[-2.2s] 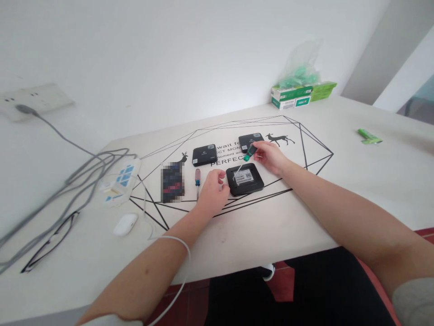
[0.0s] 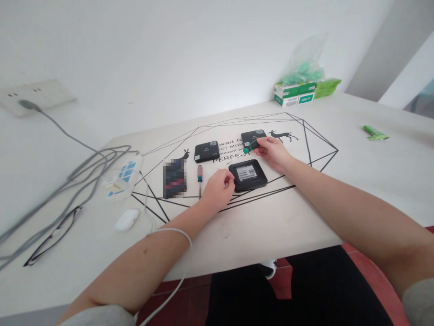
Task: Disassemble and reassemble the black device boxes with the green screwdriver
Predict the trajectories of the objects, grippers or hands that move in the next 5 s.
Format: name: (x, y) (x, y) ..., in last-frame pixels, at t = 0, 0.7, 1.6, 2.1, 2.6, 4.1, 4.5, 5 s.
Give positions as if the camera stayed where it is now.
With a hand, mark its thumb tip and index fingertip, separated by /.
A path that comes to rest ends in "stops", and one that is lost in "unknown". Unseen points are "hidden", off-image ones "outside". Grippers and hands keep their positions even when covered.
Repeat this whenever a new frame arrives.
green-handled screwdriver: (246, 151) (240, 155) (244, 149) (265, 143) (267, 144) (269, 144) (266, 145) (265, 145)
left hand: (230, 182)/(234, 182) (232, 188)/(240, 183) (240, 191)/(242, 184) (243, 192)/(237, 172) (243, 191)/(237, 171) (243, 192)/(236, 170) (244, 192)/(232, 163) (246, 195)/(236, 167)
right hand: (254, 140)/(258, 143) (248, 147)/(253, 147) (256, 141)/(258, 141) (274, 130)/(274, 134) (276, 132)/(275, 134) (276, 130)/(277, 133) (271, 130)/(274, 135) (269, 129)/(272, 135)

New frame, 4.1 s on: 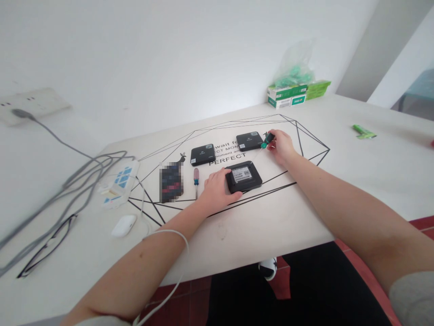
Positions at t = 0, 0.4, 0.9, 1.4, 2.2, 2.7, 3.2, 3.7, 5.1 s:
green-handled screwdriver: (264, 146) (260, 147) (259, 147) (248, 155) (235, 166) (233, 168) (236, 168) (235, 170) (237, 165)
left hand: (239, 194)/(232, 172) (241, 194)/(228, 165) (242, 196)/(231, 169) (246, 197)/(234, 171) (248, 197)/(237, 171) unknown
right hand: (269, 132)/(270, 134) (265, 132)/(267, 137) (263, 131)/(265, 137) (247, 136)/(251, 133) (233, 166)/(229, 158) (228, 173)/(227, 163) (235, 164)/(232, 156) (239, 164)/(227, 157) (235, 169)/(234, 153)

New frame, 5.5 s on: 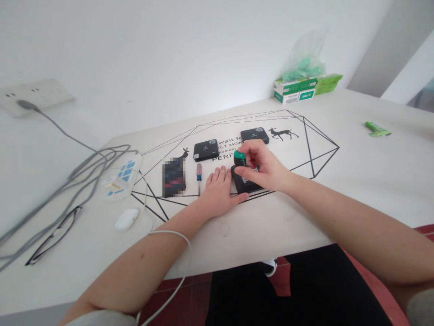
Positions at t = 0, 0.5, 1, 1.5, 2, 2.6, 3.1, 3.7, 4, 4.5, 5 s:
green-handled screwdriver: (239, 161) (245, 159) (240, 161) (242, 164) (241, 164) (240, 163) (239, 163) (242, 158) (264, 138) (262, 141) (259, 145)
right hand: (238, 169)/(238, 153) (238, 169)/(246, 148) (238, 168)/(236, 151) (247, 154)/(236, 149) (245, 154)/(236, 148) (242, 162)/(239, 149) (243, 159)/(236, 149) (241, 160)/(243, 142) (260, 135)/(266, 119) (259, 138)/(264, 121) (253, 144)/(257, 130)

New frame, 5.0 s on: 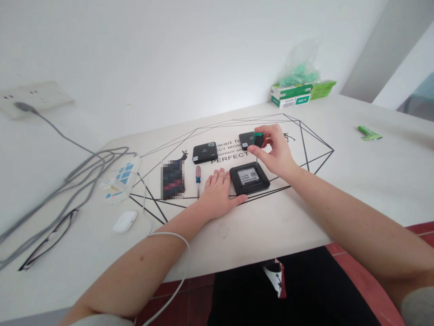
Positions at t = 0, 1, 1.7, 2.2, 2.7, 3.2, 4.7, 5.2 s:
right hand: (252, 147)/(256, 133) (259, 139)/(256, 132) (256, 139)/(250, 133) (257, 139)/(249, 130) (257, 140)/(249, 133) (263, 136)/(256, 131) (259, 146)/(249, 134) (257, 146)/(249, 136)

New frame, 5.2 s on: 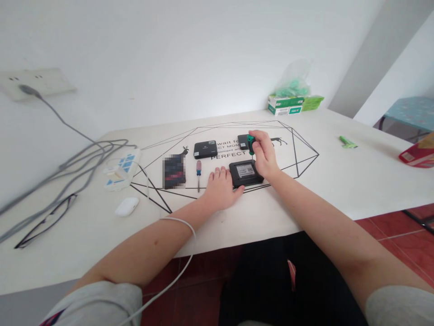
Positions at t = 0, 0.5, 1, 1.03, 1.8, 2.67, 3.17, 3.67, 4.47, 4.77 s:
green-handled screwdriver: (252, 149) (255, 147) (255, 144) (256, 144) (256, 144) (255, 146) (255, 143) (271, 144) (263, 179) (259, 181)
black device box: (246, 173) (247, 173) (246, 173) (246, 173) (247, 172) (247, 174) (247, 174) (248, 176) (251, 178) (253, 178)
left hand: (241, 186)/(228, 170) (240, 188)/(233, 166) (240, 187)/(232, 164) (240, 188)/(231, 164) (240, 186)/(231, 163) (242, 189)/(234, 164) (242, 189)/(232, 163) (241, 191)/(237, 166) (256, 190)/(243, 155) (260, 198)/(243, 151)
right hand: (255, 144)/(249, 135) (255, 142)/(255, 132) (253, 140)/(256, 129) (252, 140)/(256, 128) (254, 139)/(256, 130) (251, 142)/(255, 132) (251, 143)/(255, 130) (268, 137)/(272, 126) (246, 160)/(243, 158) (243, 156)/(242, 156)

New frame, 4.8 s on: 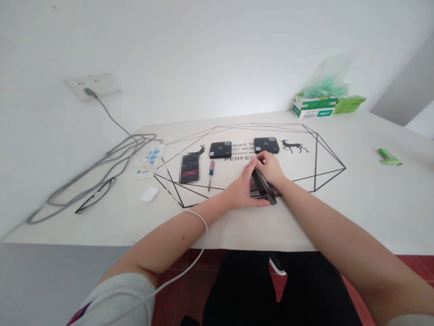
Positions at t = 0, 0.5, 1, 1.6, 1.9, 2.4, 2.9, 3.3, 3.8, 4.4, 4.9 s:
green-handled screwdriver: (271, 187) (266, 190) (269, 186) (269, 185) (269, 184) (269, 185) (269, 185) (269, 185) (269, 178) (275, 156) (271, 161)
black device box: (263, 186) (261, 175) (253, 174) (252, 172) (252, 172) (254, 173) (255, 172) (255, 173) (253, 172) (252, 173) (248, 165)
left hand: (268, 207)/(256, 157) (262, 191)/(258, 152) (253, 188)/(253, 157) (253, 186)/(253, 159) (253, 186)/(253, 160) (255, 186)/(255, 160) (255, 191)/(255, 159) (256, 191)/(255, 159) (255, 190)/(252, 159) (255, 189)/(250, 164) (251, 175)/(240, 160)
right hand: (256, 160)/(256, 160) (257, 160)/(257, 161) (258, 165)/(256, 165) (256, 167)/(255, 165) (256, 168)/(254, 164) (257, 168)/(254, 163) (257, 168)/(256, 164) (256, 167)/(255, 165) (261, 167)/(258, 166) (273, 160)/(273, 158) (270, 161)/(270, 158)

